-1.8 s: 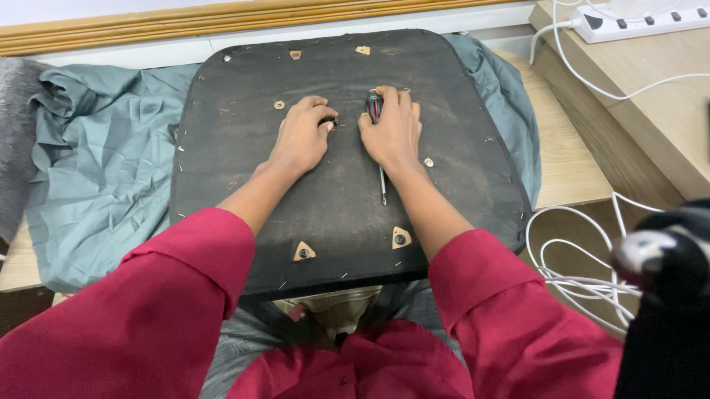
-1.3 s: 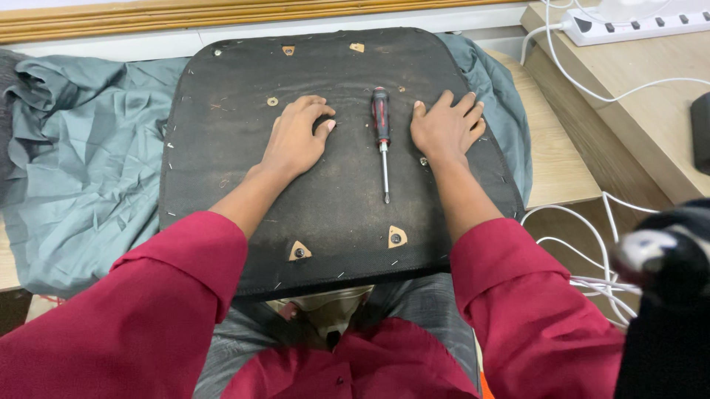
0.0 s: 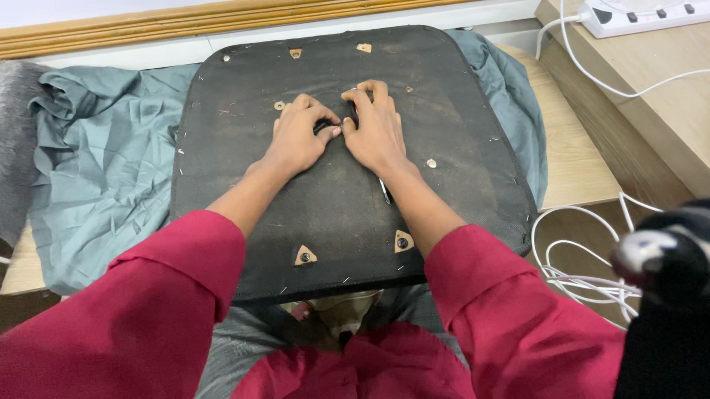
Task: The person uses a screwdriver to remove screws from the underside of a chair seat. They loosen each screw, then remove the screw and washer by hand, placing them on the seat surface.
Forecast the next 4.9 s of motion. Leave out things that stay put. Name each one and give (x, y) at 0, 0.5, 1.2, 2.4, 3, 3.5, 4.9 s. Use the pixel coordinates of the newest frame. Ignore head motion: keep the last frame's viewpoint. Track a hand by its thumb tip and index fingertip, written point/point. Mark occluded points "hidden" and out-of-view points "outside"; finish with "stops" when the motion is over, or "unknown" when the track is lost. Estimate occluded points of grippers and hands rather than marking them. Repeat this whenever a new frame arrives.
dark screw: hidden hidden (299, 116) (350, 188) (350, 188) (350, 188) hidden
left hand: (338, 132)/(338, 121) (325, 118)/(323, 116) (304, 96)/(305, 87) (284, 92)/(322, 97) (334, 152)/(332, 139) (318, 123)/(309, 127) (319, 102)/(317, 105)
right hand: (348, 123)/(346, 98) (332, 130)/(330, 113) (331, 114)/(335, 112) (326, 116)/(320, 106) (341, 119)/(342, 117) (340, 120)/(340, 118) (339, 126)/(338, 119)

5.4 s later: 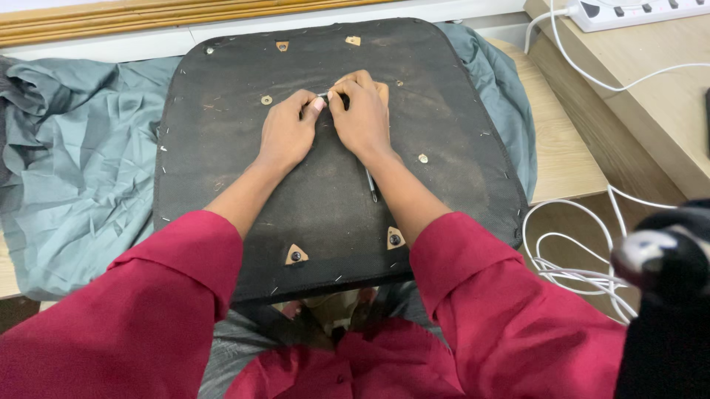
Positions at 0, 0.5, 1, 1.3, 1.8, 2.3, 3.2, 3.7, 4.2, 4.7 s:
black chair seat: (336, 160) (336, 160) (336, 160) (336, 160) (330, 150) (319, 155) stops
red and black screwdriver: (356, 143) (356, 141) (322, 149) stops
dark screw: (323, 95) (320, 95) (375, 78) (345, 79) hidden hidden (380, 72) (374, 78) stops
left hand: (317, 105)/(314, 109) (311, 95)/(312, 100) (320, 98)/(314, 107) (316, 101)/(309, 104) (173, 94)/(176, 88) (137, 90)/(144, 95) (281, 76)/(288, 78) stops
right hand: (333, 97)/(331, 96) (322, 100)/(319, 86) (381, 84)/(382, 79) (350, 83)/(352, 79) (463, 90)/(480, 79) (458, 81)/(468, 68) (378, 73)/(381, 67) (374, 80)/(371, 70) (369, 84)/(376, 76) (368, 83)/(377, 76)

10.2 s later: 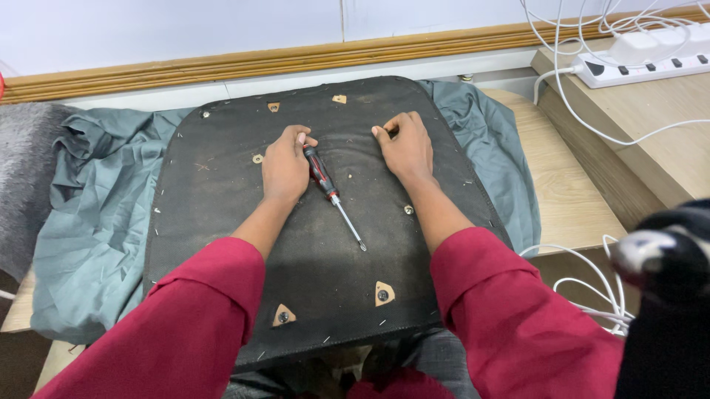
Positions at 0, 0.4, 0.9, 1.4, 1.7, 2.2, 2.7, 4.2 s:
black chair seat: (327, 206) (327, 206) (327, 206) (327, 206) (327, 206) (327, 206) (327, 206) (301, 232)
red and black screwdriver: (333, 196) (333, 196) (333, 196) (333, 196) (333, 196) (336, 191) (373, 125) (412, 103)
dark screw: (388, 133) (388, 132) (386, 130) (386, 130) (389, 130) (376, 141) stops
left hand: (300, 135)/(306, 133) (301, 134)/(308, 130) (302, 134)/(307, 130) (301, 134)/(308, 131) (302, 135)/(304, 128) (296, 130)/(300, 128) (317, 141)/(312, 135) (163, 142)/(111, 157)
right hand: (377, 131)/(387, 132) (375, 133)/(386, 128) (376, 133)/(388, 133) (376, 131)/(388, 130) (376, 133)/(390, 120) (314, 178)/(330, 131) (379, 100)/(408, 53) (404, 126)/(428, 106)

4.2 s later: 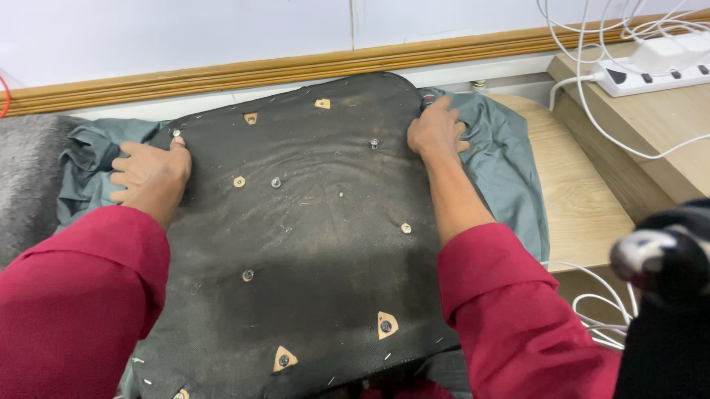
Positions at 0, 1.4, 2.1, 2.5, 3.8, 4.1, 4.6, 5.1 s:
black chair seat: (315, 231) (274, 232) stops
red and black screwdriver: (428, 102) (349, 80) (337, 83) (329, 86) (339, 84) stops
dark screw: (374, 144) (331, 140) (333, 137) (319, 143) (331, 138) stops
left hand: (181, 140)/(132, 155) (343, 146)/(338, 142) stops
right hand: (420, 126)/(445, 105) (339, 47)/(363, 9) (327, 56)/(327, 4) (320, 59)/(322, 5) (326, 55)/(339, 9) (331, 55)/(339, 5) (330, 64)/(338, 8) (321, 58)/(333, 9)

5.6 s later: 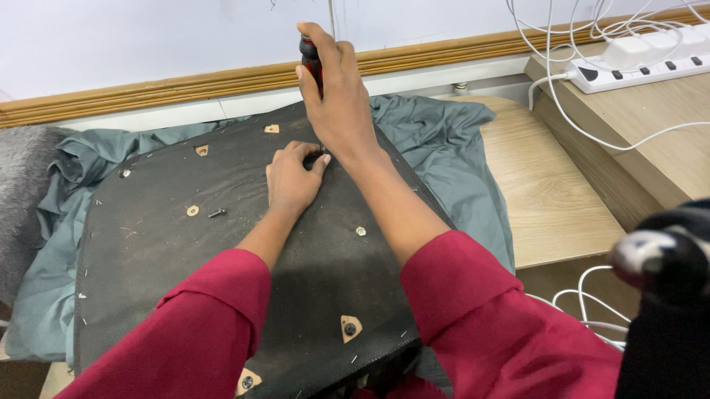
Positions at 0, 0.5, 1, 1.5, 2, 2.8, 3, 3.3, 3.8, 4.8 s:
red and black screwdriver: (316, 96) (315, 96) (314, 98) (323, 96) (322, 96) (314, 96) (326, 97) (332, 96) (314, 99) (309, 97)
right hand: (301, 71)/(305, 24) (297, 73)/(305, 26) (303, 75)/(311, 30) (314, 64)/(327, 16) (309, 66)/(320, 18) (302, 70)/(309, 25) (319, 67)/(335, 26) (333, 75)/(346, 28) (299, 93)/(306, 32) (297, 93)/(299, 31)

